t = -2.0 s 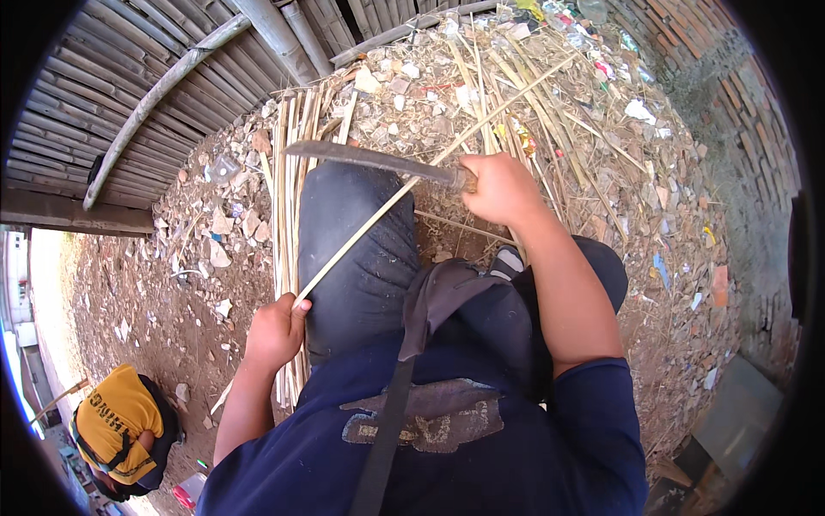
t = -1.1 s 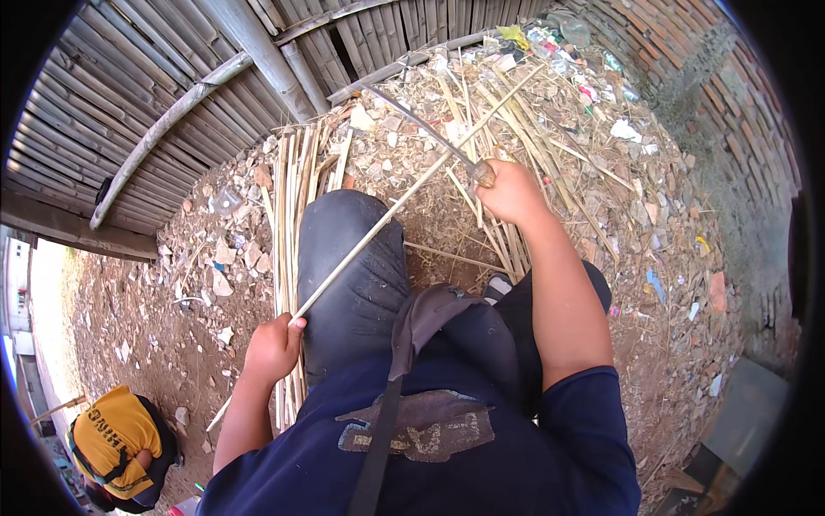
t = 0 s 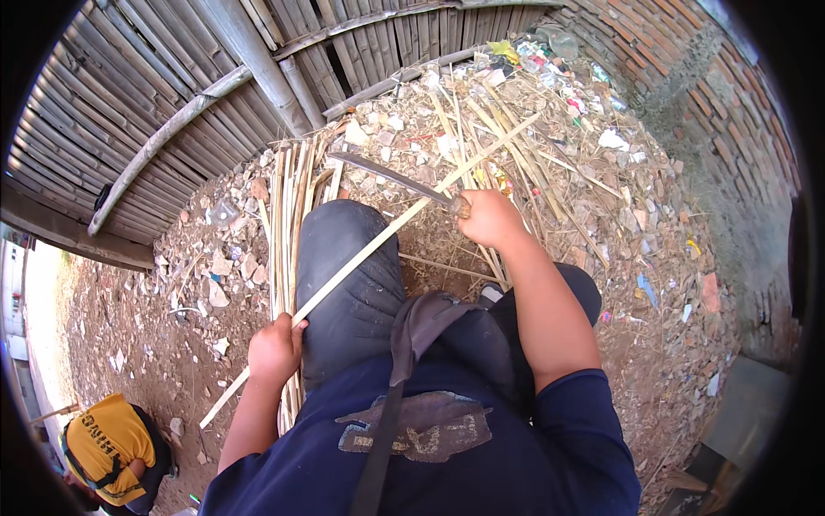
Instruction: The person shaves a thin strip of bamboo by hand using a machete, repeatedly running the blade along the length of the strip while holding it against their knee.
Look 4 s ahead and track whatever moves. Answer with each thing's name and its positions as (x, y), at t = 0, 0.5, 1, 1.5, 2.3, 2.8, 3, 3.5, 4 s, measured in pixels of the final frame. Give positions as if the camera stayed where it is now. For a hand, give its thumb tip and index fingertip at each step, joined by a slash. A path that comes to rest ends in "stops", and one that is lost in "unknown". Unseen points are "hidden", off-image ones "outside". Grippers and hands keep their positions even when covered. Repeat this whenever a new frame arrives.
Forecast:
machete with wooden handle: (409, 183) (390, 184) (436, 153) (448, 142) (499, 129) (403, 170) (369, 198) (401, 163) (396, 177)
long thin bamboo strip: (380, 239) (389, 226) (389, 223) (389, 228) (400, 219) (390, 211) (381, 219) (378, 210) (377, 213)
left hand: (302, 322)/(287, 332) (303, 324)/(287, 333) (304, 322)/(288, 333) (303, 316)/(287, 327) (297, 318)/(281, 330) (305, 310)/(291, 326) (305, 311)/(291, 325) (308, 305)/(298, 318) (307, 319)/(285, 317)
right hand: (461, 220)/(463, 210) (456, 216)/(455, 194) (463, 207)/(465, 193) (481, 194)/(485, 187) (503, 182)/(506, 176) (457, 216)/(453, 197) (443, 223)/(438, 207) (451, 217)/(450, 203) (455, 218)/(453, 204)

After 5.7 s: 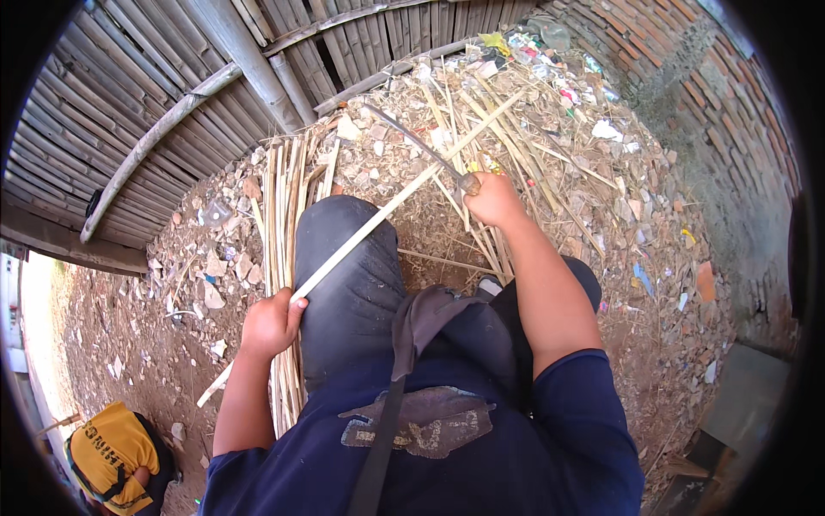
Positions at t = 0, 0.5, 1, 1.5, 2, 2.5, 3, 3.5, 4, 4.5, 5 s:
machete with wooden handle: (428, 150) (438, 137) (413, 163) (410, 173) (543, 82) (490, 95) (526, 104) (391, 183) (403, 174) (454, 159) (408, 168)
long thin bamboo strip: (376, 219) (380, 214) (399, 201) (402, 195) (402, 188) (397, 202) (408, 207) (394, 198) (393, 209) stops
left hand: (303, 303)/(286, 310) (295, 301)/(284, 309) (297, 303)/(287, 311) (293, 306)/(284, 315) (294, 299)/(284, 308) (306, 298)/(291, 302) (277, 343)/(260, 337) (305, 325)/(284, 336) (303, 321)/(285, 328) stops
right hand: (466, 201)/(466, 191) (474, 187)/(477, 180) (471, 201)/(471, 193) (491, 188)/(490, 176) (514, 140)/(517, 140) (463, 159)/(462, 158) (493, 140)/(486, 140) (449, 212)/(458, 200) (462, 206)/(465, 200) (464, 202)/(469, 196) (458, 209)/(459, 199)

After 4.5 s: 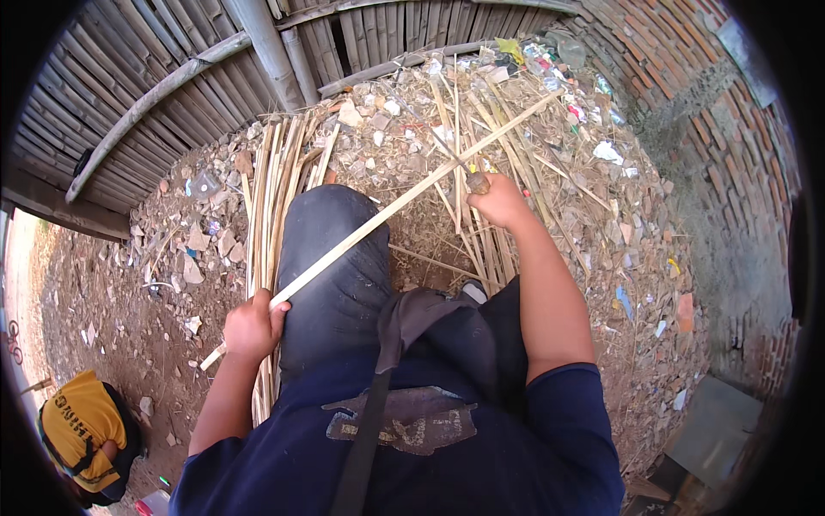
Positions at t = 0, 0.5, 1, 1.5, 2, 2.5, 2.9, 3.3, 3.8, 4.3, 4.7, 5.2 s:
machete with wooden handle: (458, 160) (410, 163) (396, 159) (413, 156) (465, 143) (380, 180) (381, 180) (394, 176) (430, 157) (391, 180) (396, 176) (479, 140)
long thin bamboo strip: (388, 212) (389, 207) (388, 200) (386, 194) (386, 202) (402, 200) (400, 196) (407, 197) (409, 203) (408, 199) (409, 193) (411, 193)
left hand: (284, 304)/(263, 310) (284, 304)/(265, 312) (281, 304)/(266, 309) (283, 298)/(268, 312) (281, 298)/(262, 308) (292, 303)/(271, 312) (286, 292)/(274, 308) stops
right hand: (462, 205)/(467, 200) (455, 212)/(457, 202) (456, 203)/(456, 190) (447, 204)/(449, 195) (470, 193)/(474, 181) (445, 214)/(450, 195) (450, 212)/(452, 203) (460, 214)/(459, 202) (468, 209)/(470, 199) (455, 214)/(459, 202) (460, 210)/(461, 197) (480, 192)/(483, 187)

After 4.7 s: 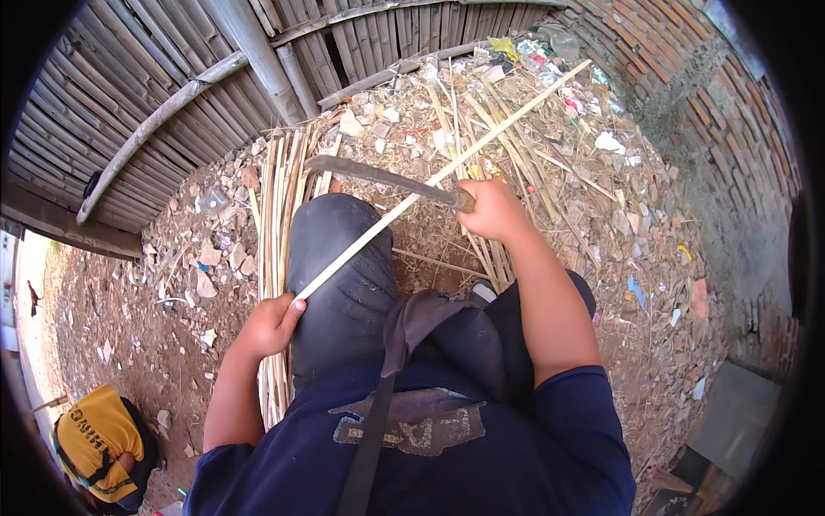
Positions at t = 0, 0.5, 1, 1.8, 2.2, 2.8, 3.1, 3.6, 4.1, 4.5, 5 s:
machete with wooden handle: (400, 182) (479, 141) (482, 127) (504, 112) (502, 108) (502, 108) (494, 110) (489, 112) stops
left hand: (305, 304)/(292, 319) (302, 298)/(292, 315) (299, 299)/(286, 316) (282, 280)/(257, 284) (484, 422)/(377, 361) outside/(552, 403) (602, 480)/(510, 406) outside/(515, 403) outside/(499, 391) (475, 398)/(415, 291) (296, 313)/(279, 313)
right hand: (464, 211)/(464, 198) (483, 192)/(485, 187) (488, 183)/(491, 174) (471, 162)/(473, 161) (472, 163)/(471, 161) (473, 162)/(472, 160) (469, 165)/(469, 164) (466, 167)/(465, 165) (462, 169)/(462, 166) (464, 169)/(465, 166) (475, 164)/(482, 155)

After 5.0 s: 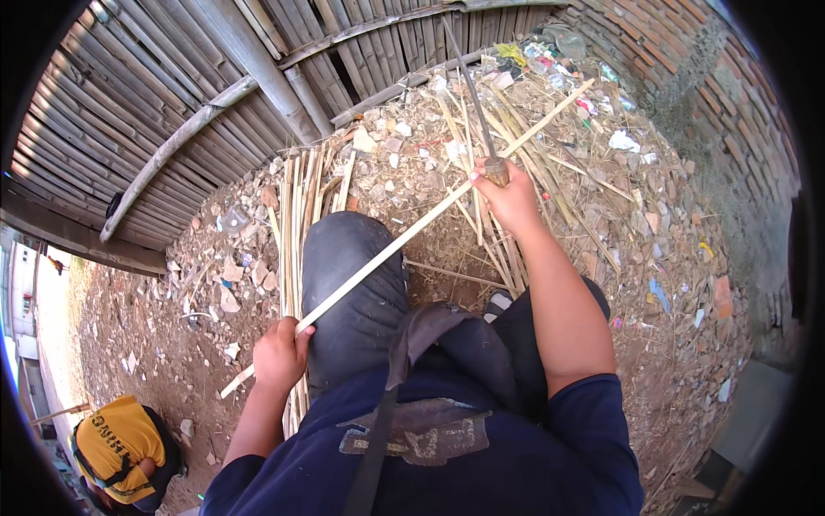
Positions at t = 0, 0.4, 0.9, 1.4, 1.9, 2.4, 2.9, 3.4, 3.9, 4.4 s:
machete with wooden handle: (481, 116) (398, 221) (439, 164) (428, 181) (401, 199) (457, 179) (454, 162) (455, 160) (459, 150) (414, 179)
long thin bamboo strip: (416, 227) (401, 221) (407, 225) (408, 232) (401, 230) (406, 226) (403, 232) (397, 234) (403, 233) (395, 224)
left hand: (310, 329)/(293, 328) (314, 326)/(299, 333) (312, 325)/(297, 333) (313, 321)/(297, 328) (316, 320)/(300, 328) stops
right hand: (474, 174)/(482, 164) (461, 236)/(466, 220) (477, 218)/(481, 207) (475, 220)/(481, 211) (469, 220)/(471, 211) (483, 217)/(484, 207) (496, 205)/(498, 197) (499, 207)/(501, 200) (498, 203)/(502, 196) (478, 213)/(480, 203)

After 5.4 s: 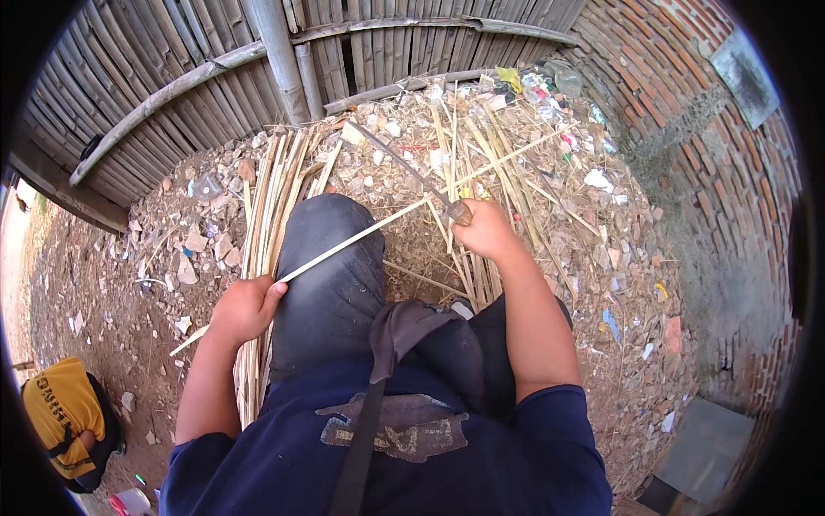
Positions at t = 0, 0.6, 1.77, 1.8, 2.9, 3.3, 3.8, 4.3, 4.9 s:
machete with wooden handle: (419, 177) (437, 186) (391, 210) (397, 203) (410, 190) (386, 199) (431, 168) (430, 177) (410, 187)
right hand: (455, 229)/(457, 221) (459, 224)/(460, 219) (453, 240)/(457, 220) (455, 236)/(461, 221) (463, 232)/(469, 226) (454, 236)/(457, 221) (470, 222)/(474, 212) (465, 228)/(470, 222) (465, 231)/(467, 218)

